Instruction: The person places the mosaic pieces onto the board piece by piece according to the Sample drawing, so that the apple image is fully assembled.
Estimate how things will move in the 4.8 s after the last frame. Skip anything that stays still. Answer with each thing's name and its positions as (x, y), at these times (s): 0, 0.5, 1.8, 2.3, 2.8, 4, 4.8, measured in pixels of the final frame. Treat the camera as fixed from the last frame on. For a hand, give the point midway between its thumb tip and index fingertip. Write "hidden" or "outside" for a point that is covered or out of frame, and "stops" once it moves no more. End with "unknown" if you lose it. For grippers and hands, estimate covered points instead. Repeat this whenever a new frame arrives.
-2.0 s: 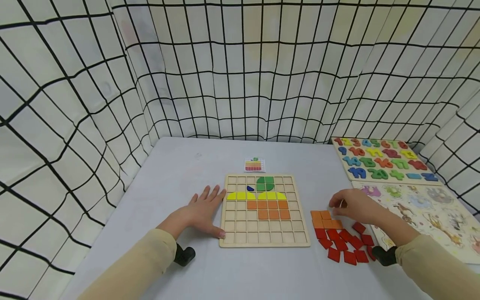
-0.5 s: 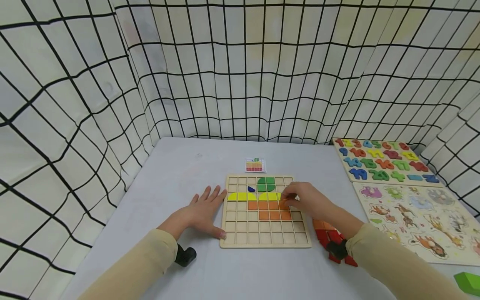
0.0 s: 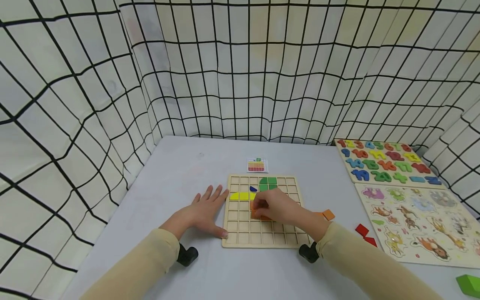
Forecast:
orange square tile: (329, 214) (329, 214) (329, 214) (330, 211) (289, 204) (244, 205) (244, 205)
right hand: (245, 211) (244, 213) (316, 212) (318, 214) (281, 201) (233, 202) (242, 202)

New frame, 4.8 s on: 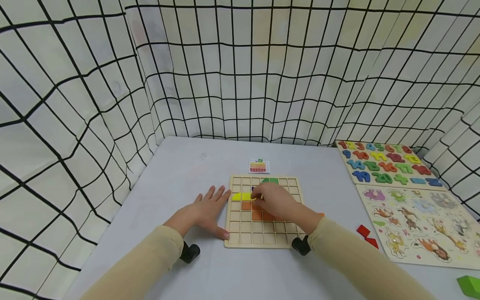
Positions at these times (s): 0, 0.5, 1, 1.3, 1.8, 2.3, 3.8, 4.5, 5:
orange square tile: (332, 226) (332, 226) (333, 224) (334, 220) (307, 205) (248, 210) (246, 215) stops
orange square tile: (320, 216) (320, 216) (320, 216) (320, 216) (320, 216) (320, 216) hidden (320, 215) (308, 206)
right hand: (244, 202) (308, 210) (317, 222) (320, 219) (296, 204) (239, 209) (265, 203) (308, 215) (297, 205)

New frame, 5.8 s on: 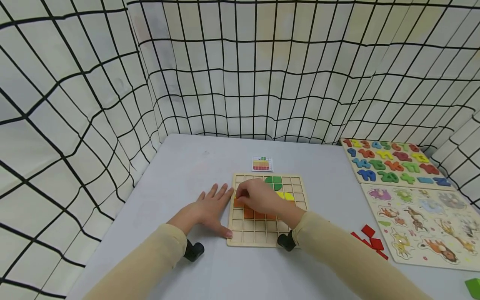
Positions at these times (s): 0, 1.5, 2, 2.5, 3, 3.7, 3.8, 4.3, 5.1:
orange square tile: (326, 225) (326, 225) (325, 224) (317, 212) (255, 205) (238, 214) stops
right hand: (228, 200) (301, 204) (312, 222) (306, 211) (246, 204) (227, 209) (227, 210) (227, 211) (314, 207)

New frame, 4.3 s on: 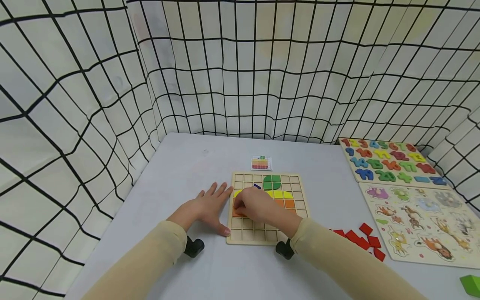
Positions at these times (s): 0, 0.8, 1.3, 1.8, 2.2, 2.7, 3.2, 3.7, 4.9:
red square tile: (365, 229) (365, 229) (366, 227) (364, 225) (339, 209) (268, 213) (239, 222) stops
right hand: (226, 210) (312, 206) (349, 225) (348, 226) (324, 211) (257, 212) (228, 218) (225, 219) (299, 210)

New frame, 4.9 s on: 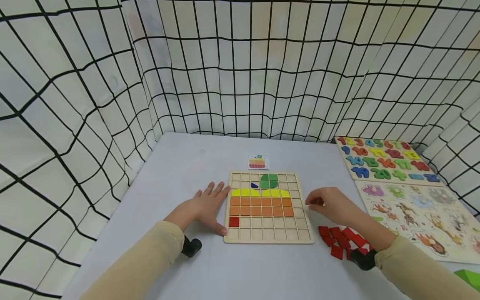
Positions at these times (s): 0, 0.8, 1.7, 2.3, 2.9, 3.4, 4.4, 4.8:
red square tile: (324, 231) (323, 230) (246, 218) (245, 222) stops
red square tile: (336, 232) (336, 232) (336, 232) (336, 232) (336, 232) (336, 232) (330, 223) (298, 213)
right hand: (296, 208) (311, 230) (237, 217) (234, 220) (273, 209) (319, 228) (316, 223) (287, 212)

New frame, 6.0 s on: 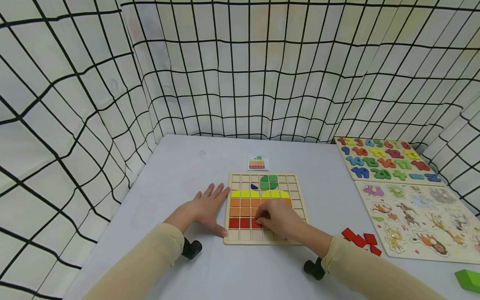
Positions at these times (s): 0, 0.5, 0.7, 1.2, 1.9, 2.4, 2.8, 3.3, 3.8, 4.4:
red square tile: (370, 239) (370, 239) (370, 239) (369, 238) (358, 223) (299, 215) (271, 221) stops
right hand: (247, 221) (294, 211) (323, 215) (353, 233) (345, 223) (289, 212) (262, 218) (258, 220) (264, 217) (334, 227)

